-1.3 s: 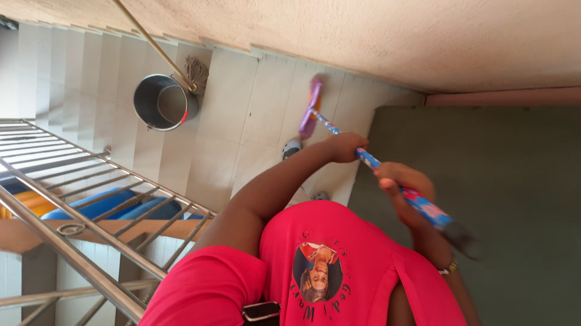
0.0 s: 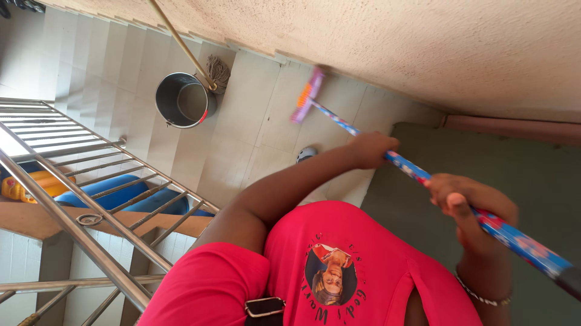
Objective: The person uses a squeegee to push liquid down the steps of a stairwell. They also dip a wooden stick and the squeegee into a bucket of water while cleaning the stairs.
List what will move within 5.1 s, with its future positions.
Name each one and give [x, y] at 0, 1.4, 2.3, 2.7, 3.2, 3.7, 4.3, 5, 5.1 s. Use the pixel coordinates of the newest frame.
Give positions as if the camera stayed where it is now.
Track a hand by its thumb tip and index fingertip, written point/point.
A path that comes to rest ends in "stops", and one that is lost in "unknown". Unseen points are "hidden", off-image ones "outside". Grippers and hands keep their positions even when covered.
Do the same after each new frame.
purple broom with blue floral handle: [392, 157] [417, 184] [356, 170] [397, 199] [366, 211] [301, 197] [291, 198] [256, 204] [248, 204]
left hand: [388, 160]/[389, 154] [412, 183]/[412, 178] [341, 157]/[345, 153] [387, 179]/[387, 174] [368, 196]/[370, 191] [308, 185]/[312, 180] [306, 180]/[308, 175] [275, 185]/[276, 180] [268, 185]/[268, 180]
right hand: [457, 195]/[449, 209] [440, 199]/[438, 207] [381, 216]/[393, 213] [459, 259]/[460, 259] [364, 254]/[378, 251] [301, 248]/[309, 242] [289, 255]/[300, 252] [243, 259]/[249, 254] [242, 261]/[249, 257]

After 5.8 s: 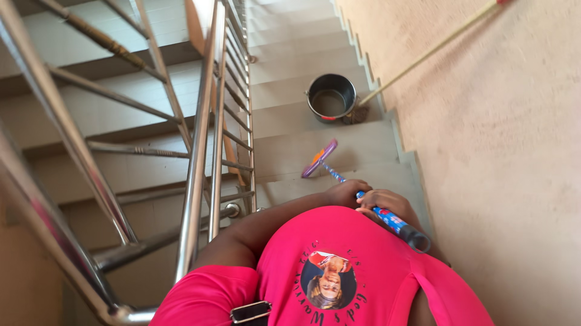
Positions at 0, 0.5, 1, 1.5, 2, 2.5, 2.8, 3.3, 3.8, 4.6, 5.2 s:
purple broom with blue floral handle: [360, 195] [449, 153] [578, 124] outside outside [571, 111] [556, 109] [520, 105] [507, 86] stops
wooden-handled mop with red tip: [418, 62] [418, 62] [418, 62] [418, 62] [418, 62] [418, 62] [418, 62] [418, 62] [418, 62] [431, 58] [430, 42]
left hand: [364, 208]/[372, 197] [407, 164]/[405, 143] [397, 163]/[395, 152] [405, 171]/[405, 162] [432, 160]/[432, 148] [440, 162]/[439, 151] [426, 158]/[425, 149] [375, 135]/[375, 129] [365, 103]/[365, 100] [373, 130]/[370, 128] [379, 117]/[375, 116]
right hand: [359, 212]/[366, 208] [436, 147]/[436, 151] [519, 103]/[516, 115] [568, 84]/[566, 93] [545, 93]/[543, 98] [568, 84]/[551, 99] [562, 89]/[532, 107] [511, 105]/[503, 117] [466, 78]/[463, 81] [485, 10]/[482, 23] outside

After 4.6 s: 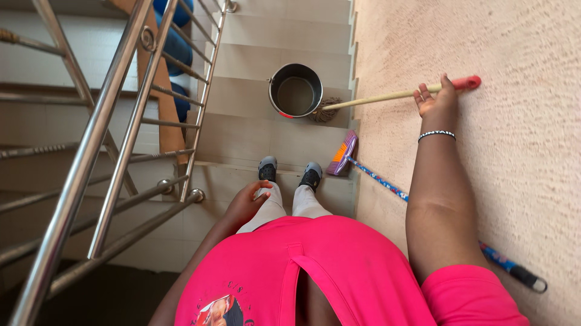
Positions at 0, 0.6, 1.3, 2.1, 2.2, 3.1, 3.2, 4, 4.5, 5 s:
wooden-handled mop with red tip: [390, 96] [379, 92] [402, 90] [304, 104] [307, 99] [314, 73] [312, 73] [285, 44] [291, 85] [288, 103]
left hand: [269, 193]/[269, 186] [275, 184]/[276, 176] [267, 153]/[270, 151] [291, 100]/[297, 90] [300, 102]/[304, 90] [310, 113]/[302, 82] [310, 98]/[298, 69] [289, 61]/[287, 23] [289, 87]/[290, 85] [272, 75]/[288, 69]
right hand: [445, 75]/[443, 84] [427, 49]/[427, 61] [572, 5]/[534, 64] [297, 97]/[306, 100] [300, 102]/[307, 103] [293, 32]/[313, 46] [275, 39]/[294, 45] [207, 16]/[240, 28] [263, 77]/[275, 78] [296, 97]/[281, 80]

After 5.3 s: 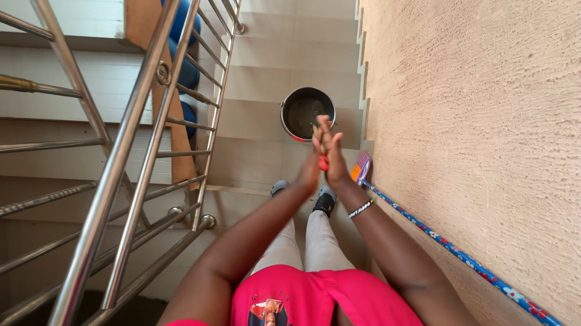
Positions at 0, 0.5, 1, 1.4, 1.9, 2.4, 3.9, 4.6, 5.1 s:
wooden-handled mop with red tip: [320, 145] [313, 138] [313, 152] [311, 155] [311, 159] [307, 154] [314, 144] stops
left hand: [312, 141]/[322, 126] [293, 118]/[304, 103] [302, 154]/[307, 139] [297, 162]/[308, 147] [296, 165]/[308, 153] [286, 150]/[297, 140] [312, 148]/[318, 127] [328, 167]/[328, 141] [335, 165]/[324, 134]
right hand: [342, 137]/[324, 120] [338, 141]/[316, 119] [340, 138]/[314, 121] [329, 147]/[308, 127] [327, 152]/[311, 136] [318, 167]/[305, 148] [342, 146]/[327, 117] [354, 141]/[337, 115] [350, 155]/[336, 130]

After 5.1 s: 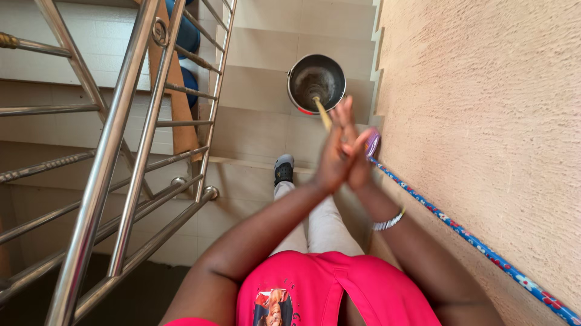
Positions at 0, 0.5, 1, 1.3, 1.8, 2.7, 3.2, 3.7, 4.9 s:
wooden-handled mop with red tip: [327, 121] [324, 124] [323, 120] [329, 122] [339, 120] [333, 53] [337, 35] [341, 10] [284, 26]
left hand: [350, 144]/[338, 108] [340, 150]/[338, 118] [329, 121]/[336, 116] [333, 125]/[344, 129] [336, 124]/[348, 122] [341, 53]/[340, 42] [352, 35]/[350, 19] [328, 40]/[329, 39] [303, 95]/[286, 102]
right hand: [369, 134]/[352, 104] [340, 145]/[335, 122] [332, 125]/[329, 123] [338, 129]/[332, 124] [350, 129]/[345, 125] [344, 16]/[337, 22] outside outside [292, 51]/[296, 46]

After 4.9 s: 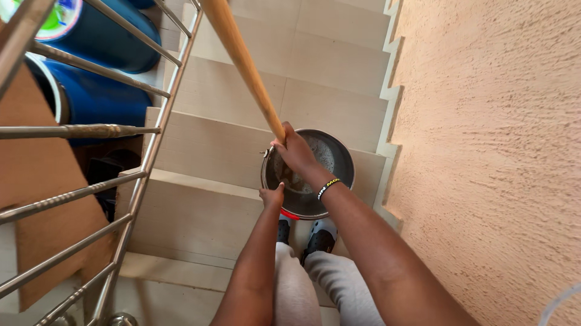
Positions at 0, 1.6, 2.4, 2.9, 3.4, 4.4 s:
wooden-handled mop with red tip: [259, 95] [48, 321] outside outside outside outside
dark bucket with red handle grip: [308, 174] [270, 246] outside outside outside outside
left hand: [284, 180]/[259, 185] [232, 233]/[247, 215] outside outside outside outside
right hand: [271, 141]/[280, 132] [246, 307]/[238, 255] outside unknown

